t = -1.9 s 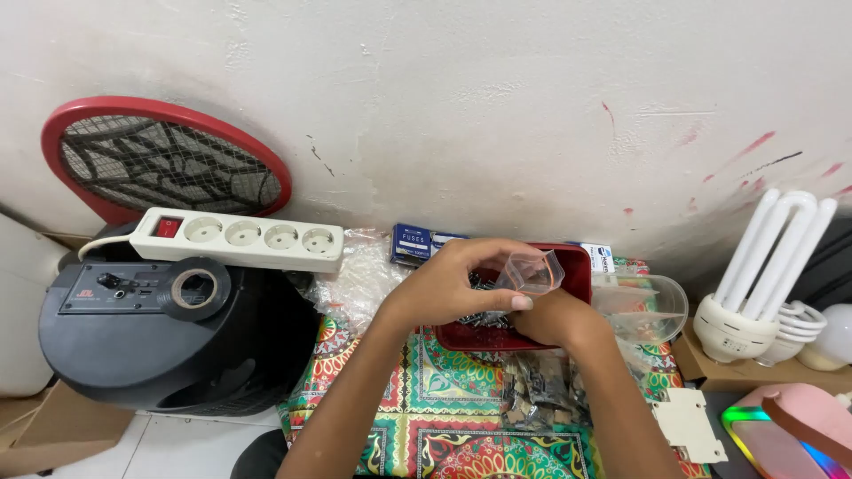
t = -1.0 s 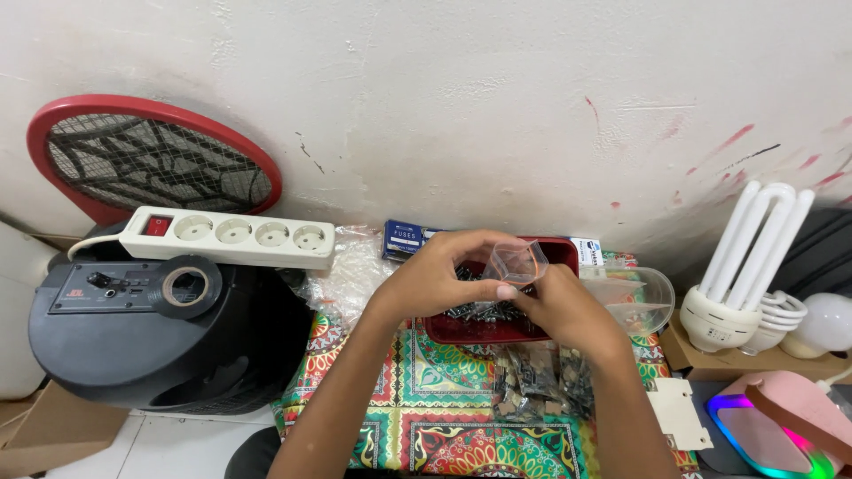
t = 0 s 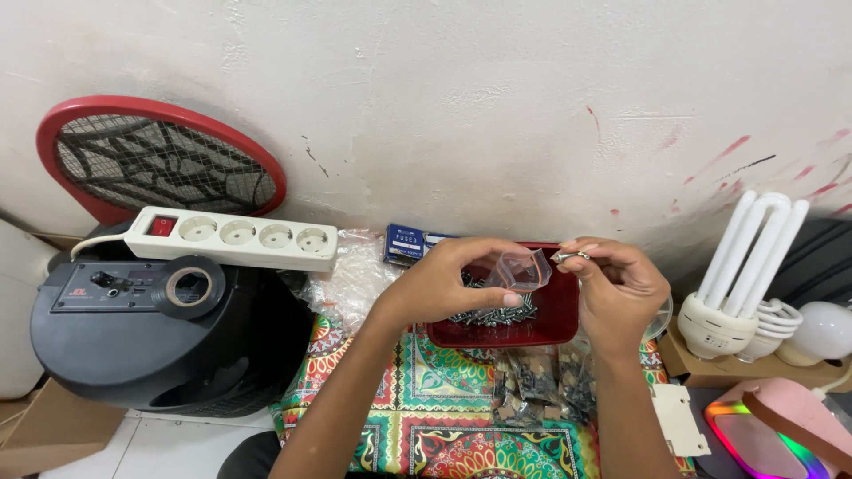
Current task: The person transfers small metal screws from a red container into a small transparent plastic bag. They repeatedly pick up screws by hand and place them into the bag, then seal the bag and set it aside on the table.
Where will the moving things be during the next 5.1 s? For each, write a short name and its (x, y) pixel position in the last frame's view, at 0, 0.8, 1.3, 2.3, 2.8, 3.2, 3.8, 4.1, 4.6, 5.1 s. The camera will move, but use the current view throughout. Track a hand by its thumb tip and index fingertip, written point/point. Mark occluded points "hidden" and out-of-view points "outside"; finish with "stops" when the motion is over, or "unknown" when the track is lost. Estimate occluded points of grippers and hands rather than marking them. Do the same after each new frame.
pinch of small metal screws: (568, 255) (545, 259) (556, 259) (549, 263) hidden hidden hidden hidden hidden hidden
right hand: (565, 257)/(586, 254) (545, 259)/(560, 263) (554, 257)/(566, 261) (546, 263)/(553, 259) (577, 256)/(562, 253) (567, 246)/(545, 257) (507, 274)/(505, 276) (512, 314)/(506, 307) (504, 314)/(508, 306) (505, 303)/(502, 292)

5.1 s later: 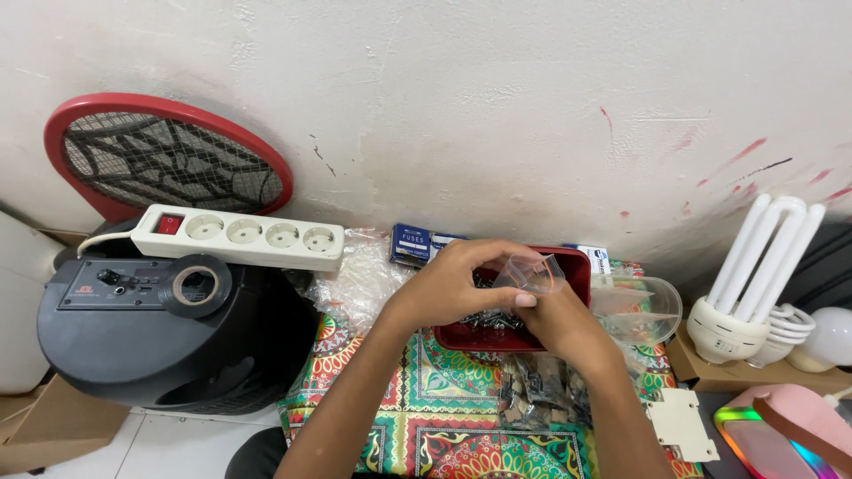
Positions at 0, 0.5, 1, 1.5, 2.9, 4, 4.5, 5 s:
small transparent plastic bag: (528, 278) (527, 278) (529, 278) (530, 280) (529, 283) (515, 294) stops
pinch of small metal screws: hidden hidden (572, 266) (567, 271) (543, 276) hidden hidden hidden
left hand: (533, 301)/(541, 254) (533, 301)/(541, 254) (533, 304)/(540, 255) (535, 306)/(543, 260) (531, 288)/(539, 272) (534, 278)/(524, 280) stops
right hand: (513, 305)/(510, 294) (515, 308)/(510, 305) (580, 262)/(583, 259) (570, 273)/(571, 274) (548, 277)/(546, 281) (530, 280)/(519, 278) (531, 317)/(534, 321) (524, 320)/(522, 315)

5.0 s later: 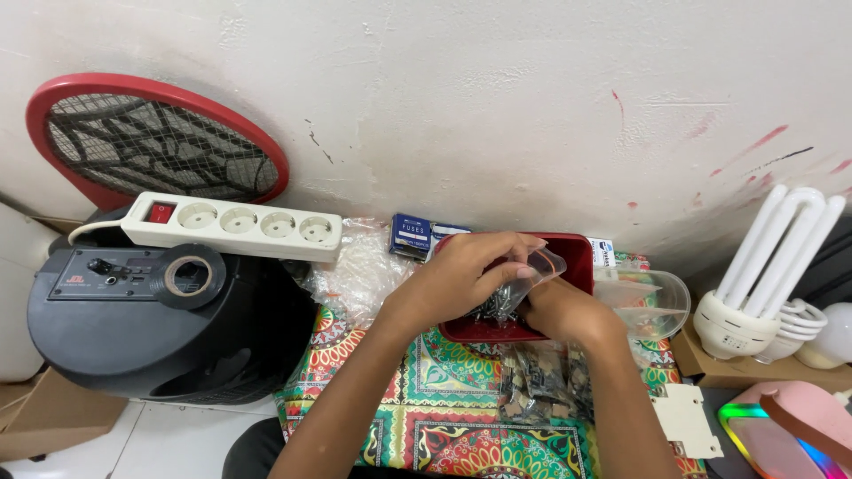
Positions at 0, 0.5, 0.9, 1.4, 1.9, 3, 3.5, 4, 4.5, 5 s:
pinch of small metal screws: hidden hidden (539, 239) (564, 252) hidden hidden hidden hidden hidden hidden
left hand: (539, 268)/(527, 268) (531, 267)/(522, 271) (526, 260)/(519, 262) (530, 267)/(525, 269) (529, 268)/(524, 269) (524, 263)/(521, 262) (528, 263)/(521, 262) (528, 263)/(521, 262) (527, 263)/(521, 261) (523, 257)/(518, 255)
right hand: (526, 312)/(524, 307) (518, 289)/(510, 276) (545, 248)/(547, 243) (565, 251)/(582, 257) (582, 251)/(580, 240) (533, 271)/(522, 266) (512, 312)/(511, 294) (516, 311)/(516, 299) (517, 312)/(519, 304) (512, 280)/(508, 275)

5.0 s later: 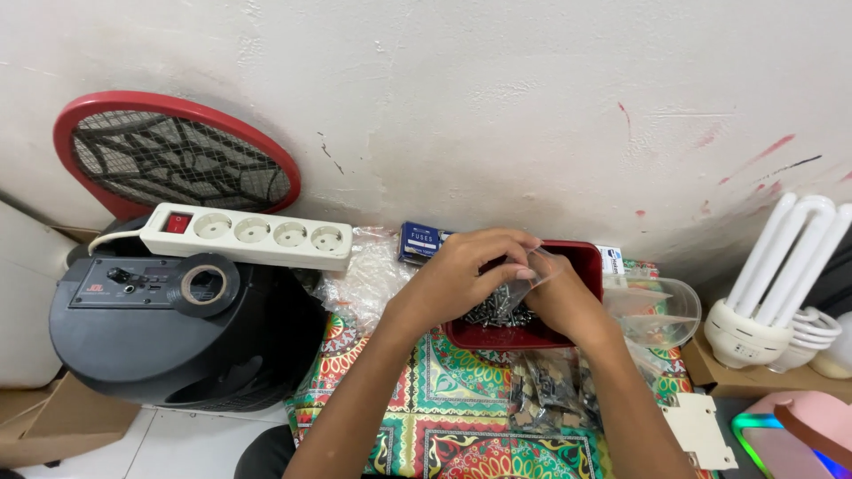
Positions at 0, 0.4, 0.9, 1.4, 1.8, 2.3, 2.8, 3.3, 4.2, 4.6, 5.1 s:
pinch of small metal screws: hidden hidden hidden hidden hidden hidden hidden hidden hidden (536, 259) (577, 245)
right hand: (522, 291)/(518, 286) (526, 287)/(521, 286) (528, 283)/(519, 284) (532, 280)/(527, 273) (604, 246)/(622, 248) (580, 252)/(588, 250) (545, 279)/(532, 273) (530, 312)/(510, 290) (527, 298)/(520, 289) (539, 270)/(530, 266) (589, 250)/(582, 246)

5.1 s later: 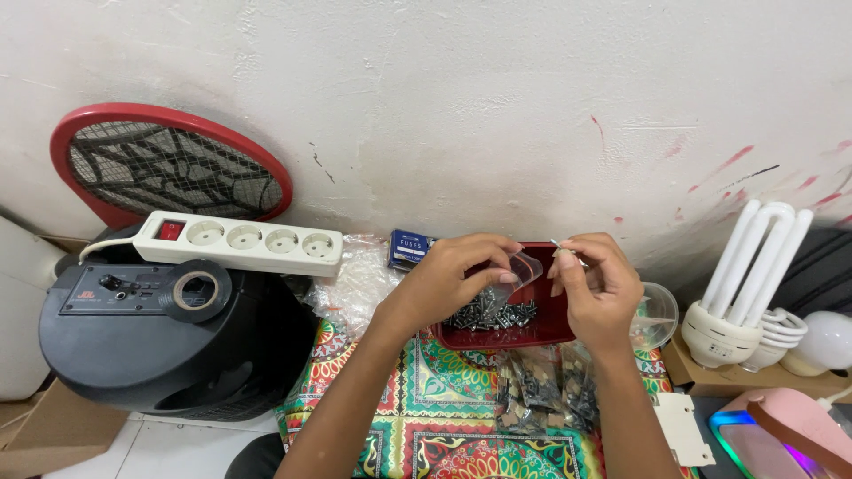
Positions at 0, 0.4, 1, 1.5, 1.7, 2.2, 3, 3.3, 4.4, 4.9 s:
pinch of small metal screws: (558, 246) (534, 258) (535, 260) (551, 264) (529, 261) hidden hidden hidden hidden hidden
right hand: (569, 251)/(563, 247) (541, 261)/(535, 258) (539, 259)/(538, 253) (553, 263)/(558, 266) (535, 260)/(537, 260) (574, 250)/(554, 269) (502, 322)/(493, 286) (509, 322)/(497, 289) (550, 254)/(555, 251) (533, 259)/(542, 259)

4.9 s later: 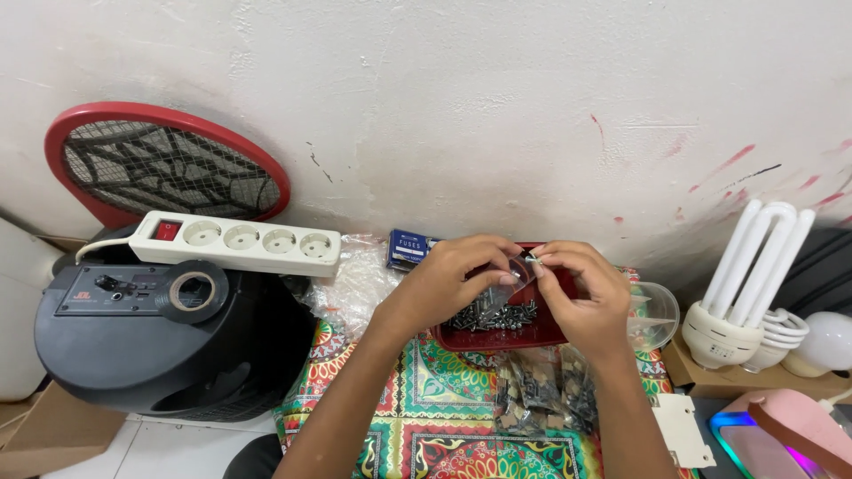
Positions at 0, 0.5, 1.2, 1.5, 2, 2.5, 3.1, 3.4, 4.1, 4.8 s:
right hand: (534, 260)/(542, 261) (539, 263)/(546, 262) (547, 256)/(555, 258) (535, 261)/(537, 260) (539, 261)/(534, 254) (508, 308)/(498, 279) (494, 311)/(495, 303) (505, 318)/(515, 315) (516, 316)/(529, 315) (527, 292)/(518, 277)

